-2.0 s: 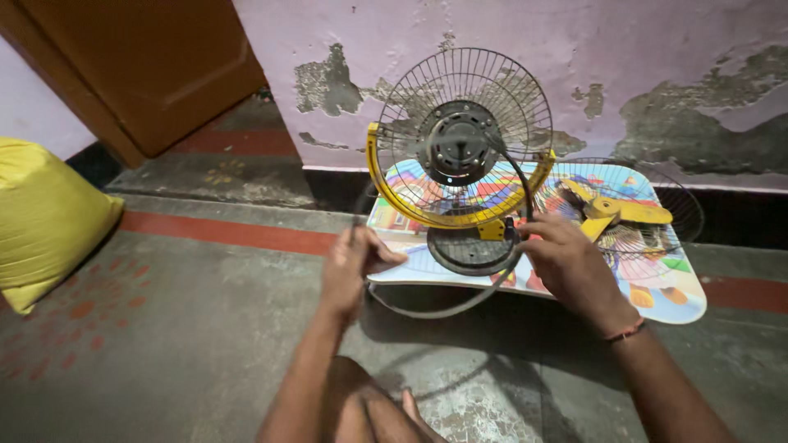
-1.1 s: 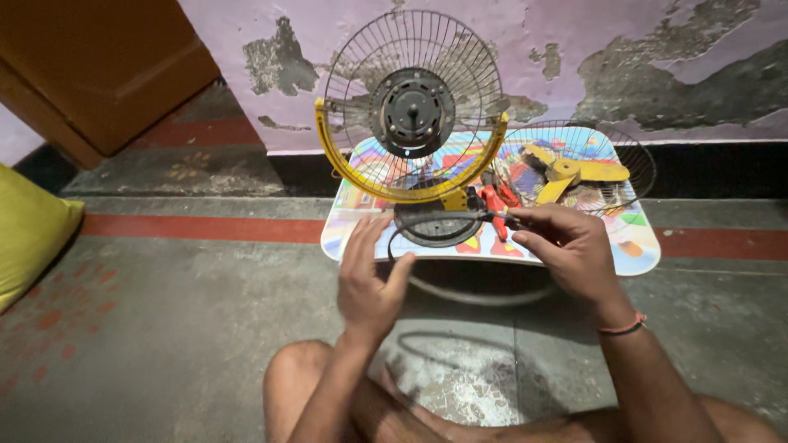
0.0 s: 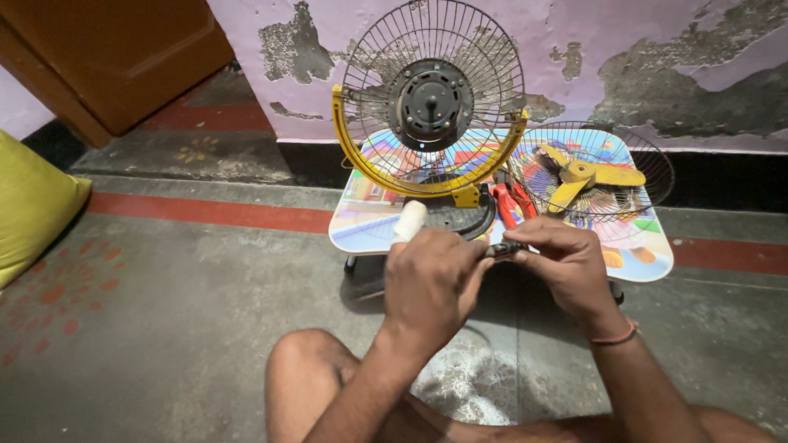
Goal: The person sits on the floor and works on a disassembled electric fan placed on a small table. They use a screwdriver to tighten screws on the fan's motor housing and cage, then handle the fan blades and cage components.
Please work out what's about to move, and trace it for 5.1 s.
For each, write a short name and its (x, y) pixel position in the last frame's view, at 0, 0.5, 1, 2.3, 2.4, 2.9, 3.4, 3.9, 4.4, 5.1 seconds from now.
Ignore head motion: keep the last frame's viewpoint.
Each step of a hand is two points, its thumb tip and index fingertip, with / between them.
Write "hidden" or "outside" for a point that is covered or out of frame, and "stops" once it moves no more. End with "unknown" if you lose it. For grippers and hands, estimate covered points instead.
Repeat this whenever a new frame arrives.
black fan guard rim ring: (465, 268) (484, 275) (482, 278) (492, 294) (493, 299) (484, 259) (466, 170) (457, 137) (451, 150) (457, 134)
left hand: (489, 264)/(484, 249) (479, 251)/(472, 231) (465, 246)/(464, 239) (461, 240)/(457, 245) (461, 240)/(454, 248) (441, 204)/(438, 210) (422, 96)/(422, 108) (410, 76)/(412, 84) (410, 74)/(406, 94) (417, 80)/(416, 93)
right hand: (516, 257)/(510, 237) (512, 250)/(513, 232) (501, 259)/(503, 238) (489, 274)/(508, 217) (487, 270)/(509, 212) (479, 225)/(482, 190) (466, 111)/(468, 77) (450, 85)/(452, 54) (454, 98)/(458, 66) (457, 110)/(461, 83)

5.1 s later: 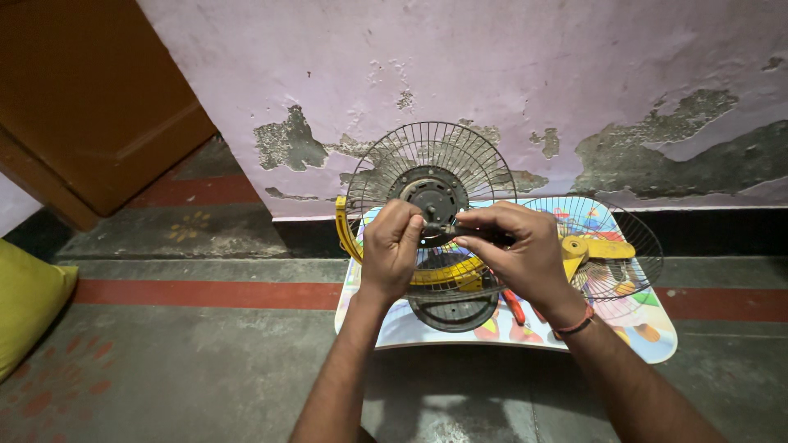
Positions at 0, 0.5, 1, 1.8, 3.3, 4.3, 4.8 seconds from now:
black fan guard rim ring: (462, 263) (463, 266) (461, 277) (464, 275) (460, 275) (485, 282) (494, 286)
left hand: (420, 214)/(418, 223) (424, 226)/(422, 224) (428, 215)/(415, 228) (420, 215)/(410, 234) (423, 238)/(421, 231) (412, 249)/(412, 242) (406, 242)/(423, 256)
right hand: (460, 242)/(461, 217) (469, 241)/(469, 214) (468, 243)/(468, 217) (468, 246)/(468, 215) (470, 255)/(468, 226) (460, 269)/(466, 217) (458, 278)/(459, 219)

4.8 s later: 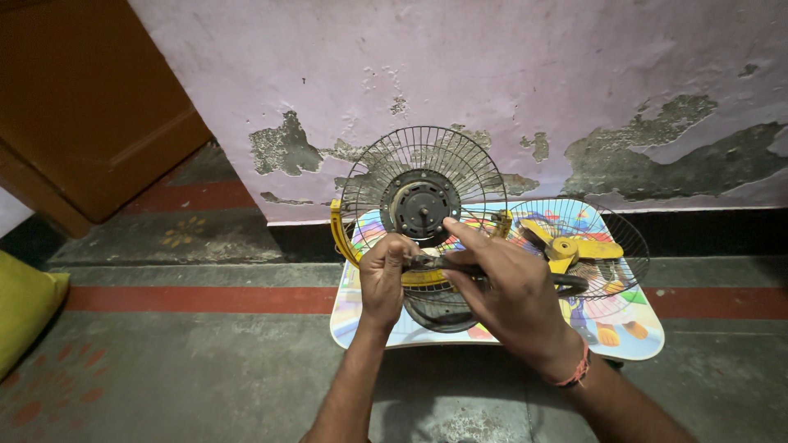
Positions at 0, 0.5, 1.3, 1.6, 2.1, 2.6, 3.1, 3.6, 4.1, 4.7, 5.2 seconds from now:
black fan guard rim ring: (483, 283) (485, 286) (483, 286) (476, 286) (462, 316) (450, 322) (456, 325) (451, 320) (484, 244) (437, 209) (433, 205)
left hand: (397, 243)/(415, 256) (400, 245)/(415, 256) (401, 252)/(409, 261) (401, 250)/(408, 255) (419, 275)/(410, 242) (411, 274)/(406, 249) (407, 279)/(406, 251) (441, 283)/(429, 238) (385, 223)/(393, 212) (349, 236)/(351, 223) (343, 179)/(338, 164)
right hand: (448, 276)/(447, 218) (449, 273)/(452, 209) (447, 275)/(452, 208) (449, 278)/(455, 210) (461, 266)/(468, 205) (455, 269)/(456, 213) (460, 258)/(454, 207) (448, 271)/(439, 221) (570, 262)/(589, 241) (527, 207)/(522, 186) (522, 177)/(516, 164)

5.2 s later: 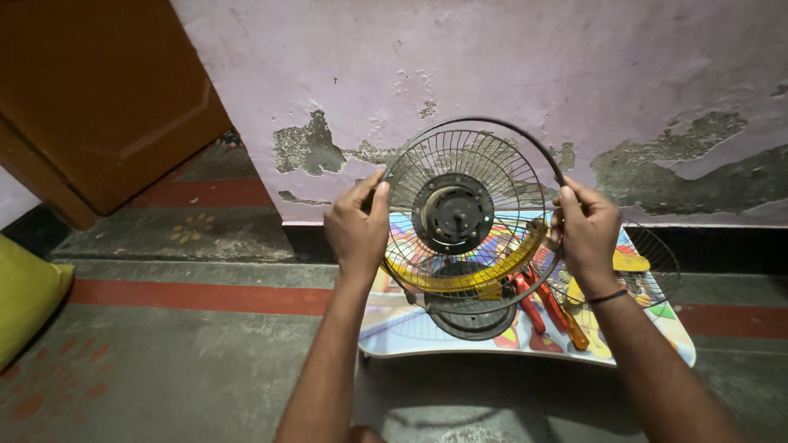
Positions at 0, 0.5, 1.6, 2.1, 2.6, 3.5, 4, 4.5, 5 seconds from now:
left hand: (383, 183)/(378, 167) (382, 186)/(379, 174) (385, 195)/(381, 181) (383, 202)/(381, 182) (380, 210)/(381, 187) (396, 271)/(382, 184) (398, 274)/(385, 188) (397, 278)/(383, 190) (401, 280)/(383, 191)
right hand: (564, 189)/(557, 176) (551, 185)/(552, 167) (548, 189)/(544, 176) (545, 191)/(544, 175) (547, 190)/(546, 176) (544, 204)/(546, 180) (550, 255)/(541, 252) (541, 265)/(535, 259) (514, 288)/(511, 278)

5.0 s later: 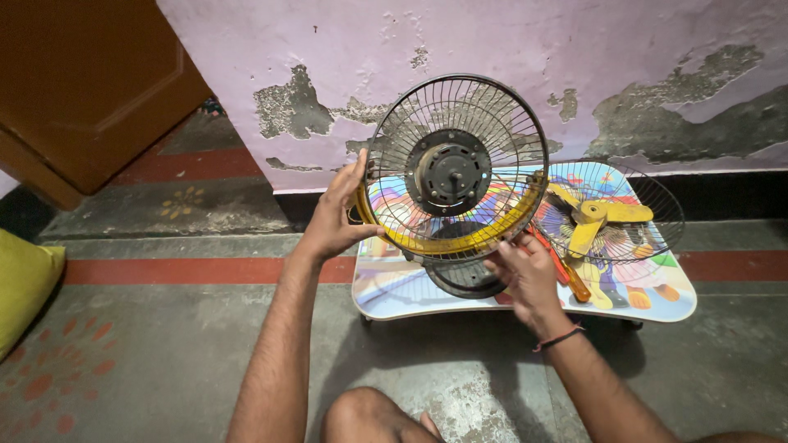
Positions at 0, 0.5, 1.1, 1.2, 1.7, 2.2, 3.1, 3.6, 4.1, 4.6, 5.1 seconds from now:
left hand: (388, 241)/(364, 147) (387, 242)/(363, 147) (385, 245)/(361, 145) (388, 247)/(360, 147) (391, 248)/(361, 147) (392, 246)/(359, 149) (397, 249)/(361, 152) stops
right hand: (505, 244)/(503, 234) (495, 249)/(495, 240) (496, 250)/(489, 244) (495, 250)/(487, 243) (469, 264)/(463, 262) (463, 254)/(455, 262) (459, 255)/(456, 261) (450, 266)/(449, 260) stops

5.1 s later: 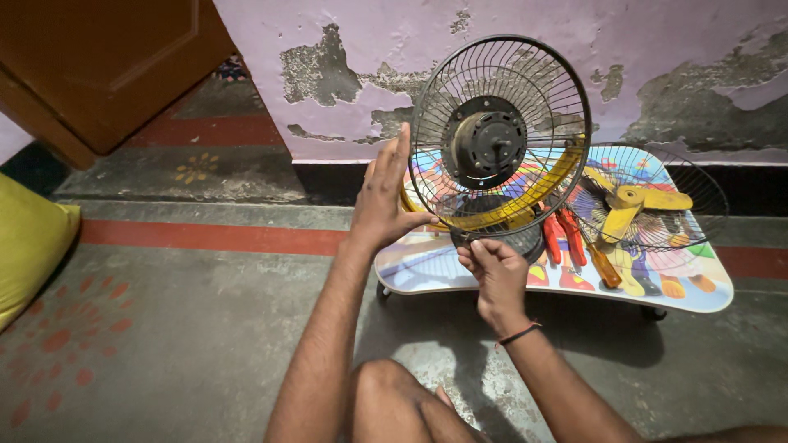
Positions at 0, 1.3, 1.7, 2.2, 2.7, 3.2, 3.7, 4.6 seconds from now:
amber-handled screwdriver: (600, 261) (600, 261) (600, 261) (600, 261) (600, 261) (598, 260) (597, 259) (581, 279)
left hand: (436, 228)/(402, 124) (472, 244)/(447, 227) (469, 238)/(447, 224) (447, 224)/(448, 226) (444, 223)/(464, 232) (441, 228)/(456, 230) stops
right hand: (477, 244)/(477, 243) (501, 231)/(492, 235) (496, 230)/(493, 239) (494, 231)/(489, 240) (496, 232)/(488, 240) (554, 262)/(563, 245) (598, 276)/(610, 274) (612, 295)/(610, 279)

